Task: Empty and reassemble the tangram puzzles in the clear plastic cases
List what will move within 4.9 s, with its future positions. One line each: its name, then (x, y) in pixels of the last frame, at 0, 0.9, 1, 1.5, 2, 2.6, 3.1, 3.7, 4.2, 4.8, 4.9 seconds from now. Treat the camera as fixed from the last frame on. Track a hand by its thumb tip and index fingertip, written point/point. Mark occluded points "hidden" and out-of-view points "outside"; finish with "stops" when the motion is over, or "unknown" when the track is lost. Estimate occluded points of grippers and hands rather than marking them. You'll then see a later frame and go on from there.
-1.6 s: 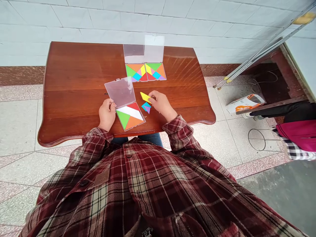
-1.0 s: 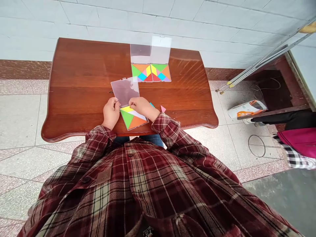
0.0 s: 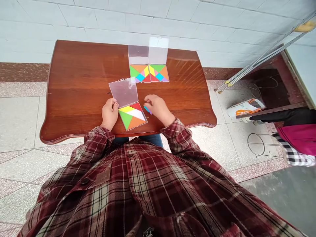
blue square tangram piece: (146, 109) (146, 109) (146, 109) (146, 109) (148, 105) (150, 98) (138, 113) stops
right hand: (146, 105)/(144, 102) (160, 111)/(161, 108) (160, 111)/(161, 108) (155, 108)/(156, 106) (148, 109)/(149, 101) (146, 102)/(147, 99) (139, 117)/(137, 111) (140, 114)/(138, 112) (161, 109)/(161, 108) (159, 114)/(160, 110) (159, 113)/(160, 112)

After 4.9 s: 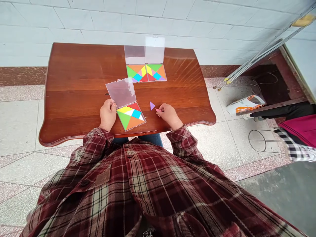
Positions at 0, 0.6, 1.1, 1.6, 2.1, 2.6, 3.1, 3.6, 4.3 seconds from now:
small purple triangle tangram piece: (152, 105) (152, 105) (152, 104) (141, 105) (135, 109) (128, 113) stops
right hand: (158, 112)/(159, 112) (157, 111)/(158, 113) (151, 108)/(153, 103) (142, 104)/(141, 105) (131, 111)/(129, 112) (130, 114)/(130, 116) (134, 112)/(133, 114) (137, 110)/(135, 112) (142, 115)/(140, 116)

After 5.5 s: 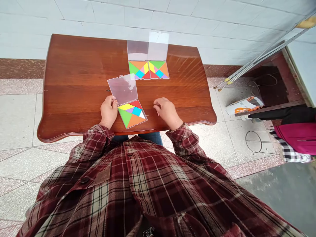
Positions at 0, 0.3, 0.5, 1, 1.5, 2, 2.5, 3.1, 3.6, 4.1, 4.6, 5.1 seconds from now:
clear plastic tangram case: (127, 102) (128, 102) (127, 102) (128, 102) (128, 102) (127, 103) (127, 102) (120, 99) (106, 66) (113, 62) stops
yellow parallelogram tangram piece: (126, 107) (126, 107) (126, 107) (126, 107) (126, 107) (126, 107) (126, 107) (119, 104) (106, 71) (112, 64) stops
blue square tangram piece: (137, 111) (137, 111) (137, 111) (137, 111) (137, 111) (137, 111) (137, 111) (131, 109) (116, 76) (119, 71) stops
small purple triangle tangram piece: (130, 111) (130, 111) (130, 111) (130, 111) (130, 111) (130, 111) (130, 111) (124, 108) (110, 74) (114, 69) stops
small pink triangle tangram piece: hidden (158, 109) (158, 111) (146, 113) (142, 115) (143, 114) (142, 115) (137, 112) (121, 79) (124, 77) stops
left hand: (115, 101)/(116, 100) (115, 102)/(115, 99) (115, 102)/(115, 100) (115, 102)/(115, 99) (115, 102)/(115, 99) (115, 101)/(115, 99) (115, 102)/(115, 100) (106, 99)/(106, 98) (93, 63)/(93, 61) (99, 57)/(101, 55) (100, 58)/(102, 55) (97, 59)/(98, 54)
right hand: (156, 107)/(153, 106) (158, 114)/(159, 110) (158, 114)/(159, 111) (145, 112)/(145, 114) (143, 114)/(141, 113) (145, 114)/(143, 116) (149, 111)/(147, 113) (150, 111)/(148, 113) (148, 113)/(145, 116) stops

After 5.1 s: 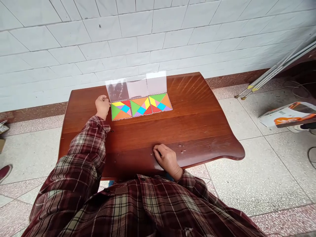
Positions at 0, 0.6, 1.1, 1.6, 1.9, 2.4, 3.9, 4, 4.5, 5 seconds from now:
clear plastic tangram case: (139, 98) (139, 98) (139, 100) (148, 136) stops
clear plastic tangram case: (158, 93) (158, 93) (158, 93) (158, 93) (158, 93) (148, 94) (141, 93) stops
blue square tangram piece: (141, 111) (141, 111) (141, 112) (147, 153) (148, 156) stops
small pink triangle tangram piece: (144, 105) (144, 105) (143, 107) (152, 147) (150, 150) stops
yellow parallelogram tangram piece: (147, 103) (147, 103) (147, 105) (157, 146) (153, 150) stops
left hand: (106, 101)/(107, 98) (135, 139)/(137, 142) (135, 140)/(138, 140) (127, 137)/(129, 136) (131, 128)/(131, 125) (113, 116)/(114, 113) (114, 112)/(118, 111) (113, 111)/(117, 110) (114, 111)/(117, 111) (134, 121)/(133, 120)
right hand: (155, 150)/(154, 152) (153, 147)/(152, 147) (145, 117)/(143, 115) (152, 155)/(151, 156) (175, 105)/(175, 104) (162, 100)/(159, 100) (155, 100)/(151, 100) (155, 99)/(151, 100) (155, 99)/(151, 99) (164, 113)/(165, 113)

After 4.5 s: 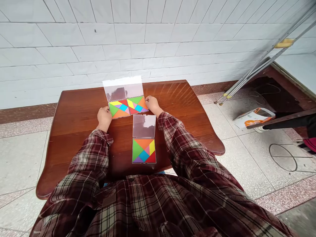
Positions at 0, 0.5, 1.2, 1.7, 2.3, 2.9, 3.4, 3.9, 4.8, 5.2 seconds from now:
clear plastic tangram case: (144, 139) (144, 139) (134, 141) stops
blue square tangram piece: (144, 156) (144, 156) (144, 156) (141, 157) (152, 148) (160, 146) stops
small pink triangle tangram piece: (148, 149) (148, 149) (148, 149) (148, 149) (148, 149) (148, 149) (148, 149) (148, 149) (141, 151) (141, 151)
left hand: (108, 113)/(112, 113) (129, 123)/(128, 122) (123, 135)/(122, 135) stops
right hand: (148, 103)/(144, 102) (157, 115)/(158, 115) (143, 155)/(139, 147) (142, 157)/(141, 147) (154, 142)/(154, 143) (142, 152)/(141, 142) (142, 149)/(145, 137) (144, 144)/(146, 138) (141, 150)/(143, 147) (141, 155)/(141, 149)

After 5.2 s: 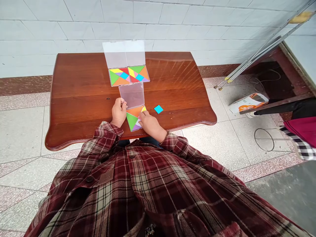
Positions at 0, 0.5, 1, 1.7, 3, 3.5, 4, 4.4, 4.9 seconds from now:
small pink triangle tangram piece: (140, 117) (140, 116) (141, 117) (141, 117) (159, 107) stops
yellow parallelogram tangram piece: (144, 109) (144, 109) (144, 109) (144, 109) (144, 109) (146, 110) (159, 103) (162, 103) (162, 103)
right hand: (140, 122)/(140, 118) (140, 119)/(140, 112) (140, 116)/(141, 116) (141, 116)/(143, 112) (156, 107)/(157, 106) (146, 112)/(148, 111) (160, 105)/(160, 105) (162, 105)/(162, 104) (140, 115)/(137, 109)

